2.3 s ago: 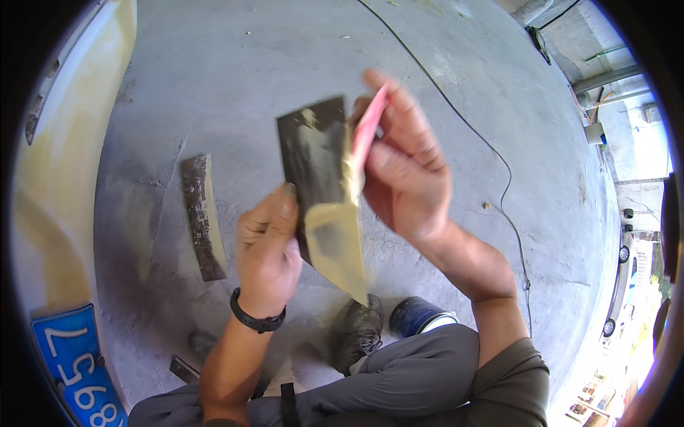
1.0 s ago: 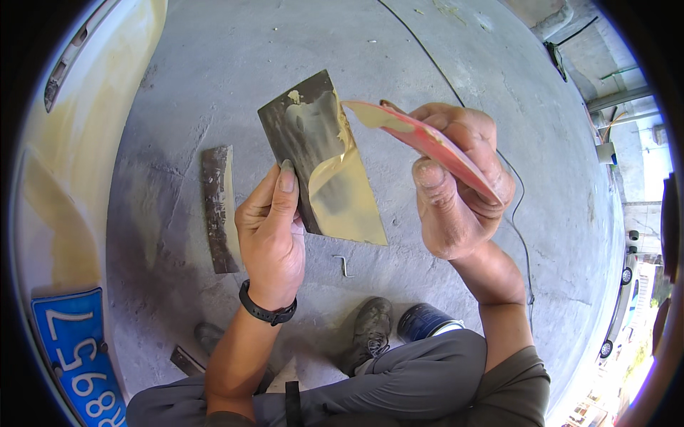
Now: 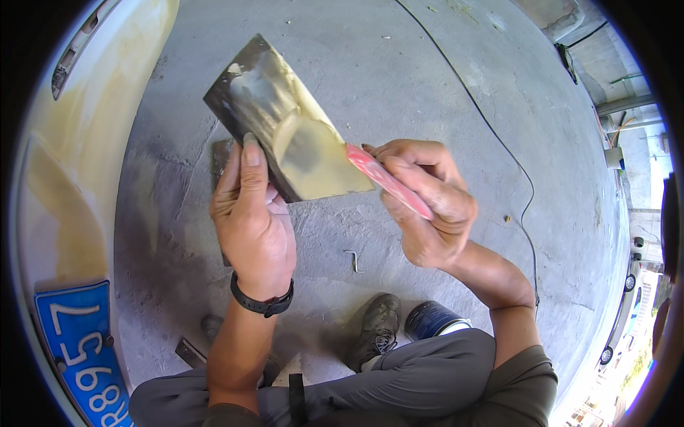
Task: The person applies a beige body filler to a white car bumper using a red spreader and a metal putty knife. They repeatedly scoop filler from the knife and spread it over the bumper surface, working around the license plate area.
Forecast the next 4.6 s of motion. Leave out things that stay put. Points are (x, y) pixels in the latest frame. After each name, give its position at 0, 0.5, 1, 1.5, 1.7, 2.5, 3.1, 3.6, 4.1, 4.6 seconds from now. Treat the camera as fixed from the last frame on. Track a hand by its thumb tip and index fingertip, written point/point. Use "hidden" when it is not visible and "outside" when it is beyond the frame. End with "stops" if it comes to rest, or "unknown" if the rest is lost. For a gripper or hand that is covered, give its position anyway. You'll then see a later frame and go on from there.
metal putty knife: (283, 128) (259, 118) (268, 125) (224, 185) (232, 218) (293, 345) (304, 348) (300, 337) stops
red plastic spreader: (387, 181) (359, 184) (382, 139) (237, 62) (192, 61) (166, 67) (169, 62) (148, 115) (141, 133) (126, 198)
left hand: (241, 148)/(263, 123) (224, 147)/(246, 131) (243, 145)/(256, 132) (207, 195)/(218, 185) (218, 227)/(226, 224) (278, 349)/(276, 344) (289, 351)/(286, 343) (284, 341)/(282, 331) (291, 339)/(287, 331) (292, 341)/(291, 335)
right hand: (386, 206)/(383, 177) (363, 196)/(341, 170) (366, 170)/(351, 150) (237, 60)/(237, 60) (191, 63)/(193, 59) (163, 69)/(166, 58) (161, 67)/(161, 56) (147, 120)/(141, 108) (144, 141)/(137, 127) (133, 207)/(124, 194)

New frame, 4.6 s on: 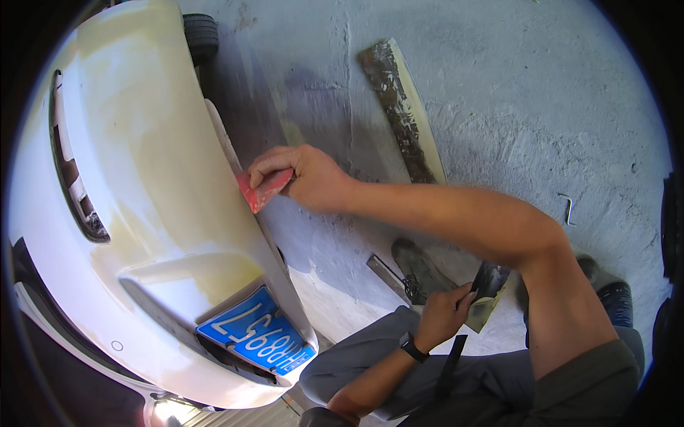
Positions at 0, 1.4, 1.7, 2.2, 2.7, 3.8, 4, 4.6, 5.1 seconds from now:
metal putty knife: (486, 294) (524, 226) hidden hidden hidden hidden hidden hidden hidden
left hand: (473, 294)/(474, 284) (492, 229)/(484, 211) unknown

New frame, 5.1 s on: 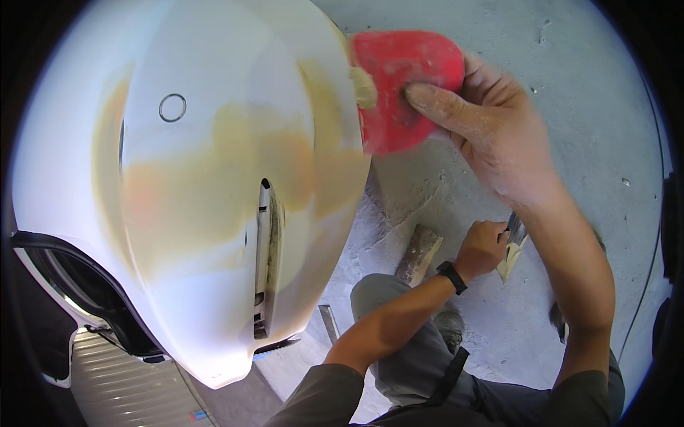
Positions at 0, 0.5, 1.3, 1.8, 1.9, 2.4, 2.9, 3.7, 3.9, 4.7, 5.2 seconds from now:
metal putty knife: (512, 243) (509, 263) (512, 259) (514, 247) (516, 248) (519, 248) (528, 246) (526, 249) (528, 249) (532, 242) (527, 247)
red plastic spreader: (404, 91) (287, 118) (310, 135) (285, 99) (301, 124) (275, 71) (320, 217) (316, 252) (326, 255) (334, 229) (314, 272)
left hand: (506, 234)/(501, 238) (507, 235)/(507, 236) (509, 238)/(505, 239) (506, 240)/(505, 238) (508, 241)/(506, 240) (511, 241)/(511, 233) (519, 240)/(512, 243) stops
right hand: (412, 104)/(388, 65) (334, 113)/(294, 90) (343, 123)/(299, 115) (327, 86)/(273, 89) (333, 98)/(285, 106) (308, 69)/(261, 59) (358, 232)/(314, 204) (340, 270)/(310, 239) (353, 259)/(321, 225) (359, 238)/(329, 208) (333, 282)/(308, 260)

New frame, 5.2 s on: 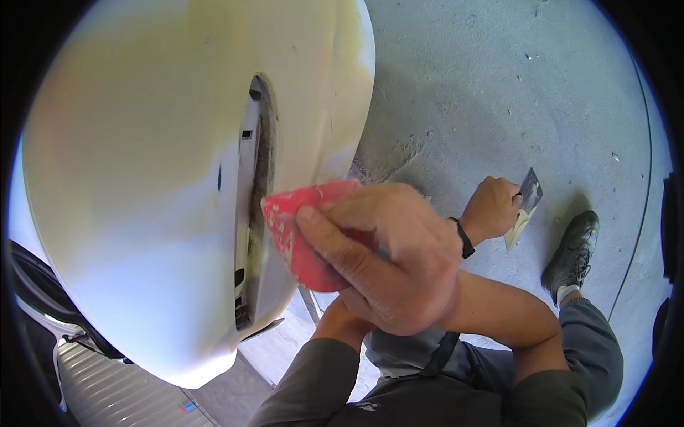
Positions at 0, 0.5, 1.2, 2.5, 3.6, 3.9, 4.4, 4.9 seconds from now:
metal putty knife: (525, 208) (526, 207) (526, 206) (485, 126) (493, 173) (490, 149) (496, 152) (517, 126)
red plastic spreader: (311, 235) (315, 173) (318, 249) (512, 142) (331, 25) outside outside (278, 25)
left hand: (519, 197)/(508, 204) (519, 199)/(509, 205) (520, 198)/(511, 204) (472, 129)/(471, 132) (471, 146)/(467, 153) (473, 144)/(473, 152) (482, 147)/(481, 155) (500, 159)/(492, 151)
right hand: (335, 247)/(306, 216) (365, 195)/(322, 150) (343, 259)/(300, 230) (535, 150)/(517, 136) (356, 10)/outside outside unknown

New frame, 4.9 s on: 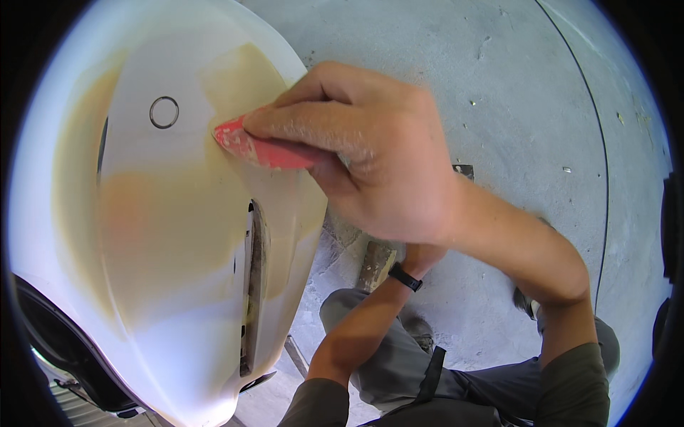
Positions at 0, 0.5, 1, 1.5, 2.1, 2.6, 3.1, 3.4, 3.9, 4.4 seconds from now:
metal putty knife: (464, 174) (458, 205) (458, 204) (459, 204) (460, 204) (462, 204) (463, 201) (459, 205) (452, 212) (455, 212)
red plastic spreader: (267, 144) (299, 224) (302, 283) (300, 329) (284, 278) (320, 241) (295, 325) (365, 118) (254, 75) (247, 57)
left hand: (451, 206)/(444, 200) (445, 201)/(442, 209) (446, 202)/(443, 208) (447, 202)/(443, 208) (448, 200)/(444, 208) (449, 200)/(446, 208) (449, 200)/(444, 206) (448, 207)/(444, 208) (438, 208)/(437, 214) (443, 208)/(440, 215)
right hand: (299, 150)/(259, 135) (327, 242)/(291, 213) (310, 302)/(296, 282) (313, 331)/(294, 314) (288, 292)/(281, 271) (331, 265)/(317, 231) (310, 330)/(290, 313) (364, 134)/(347, 108) (292, 68)/(246, 61) (272, 58)/(236, 55)

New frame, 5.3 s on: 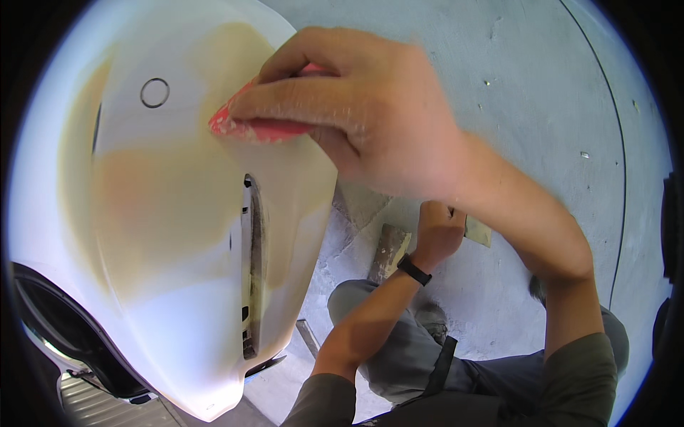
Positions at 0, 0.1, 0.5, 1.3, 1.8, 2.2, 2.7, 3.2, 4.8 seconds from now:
metal putty knife: (477, 227) (487, 168) (479, 199) (481, 198) (483, 196) (484, 196) (447, 169) (438, 157) (417, 142)
red plastic spreader: (265, 115) (270, 133) (299, 184) (312, 266) (310, 289) (320, 311) (487, 153) (485, 175) (486, 181)
left hand: (467, 201)/(462, 201) (473, 202)/(466, 198) (466, 191)/(462, 199) (468, 194)/(464, 201) (470, 194)/(465, 200) (471, 191)/(467, 199) (425, 164)/(441, 158) (417, 160)/(433, 152) (401, 155)/(406, 154)
right hand: (290, 113)/(250, 117) (296, 136)/(265, 137) (308, 207)/(301, 194) (311, 295)/(293, 282) (304, 318)/(290, 301) (330, 330)/(311, 312) (495, 175)/(482, 143) (495, 188)/(485, 166) (496, 178)/(489, 167)

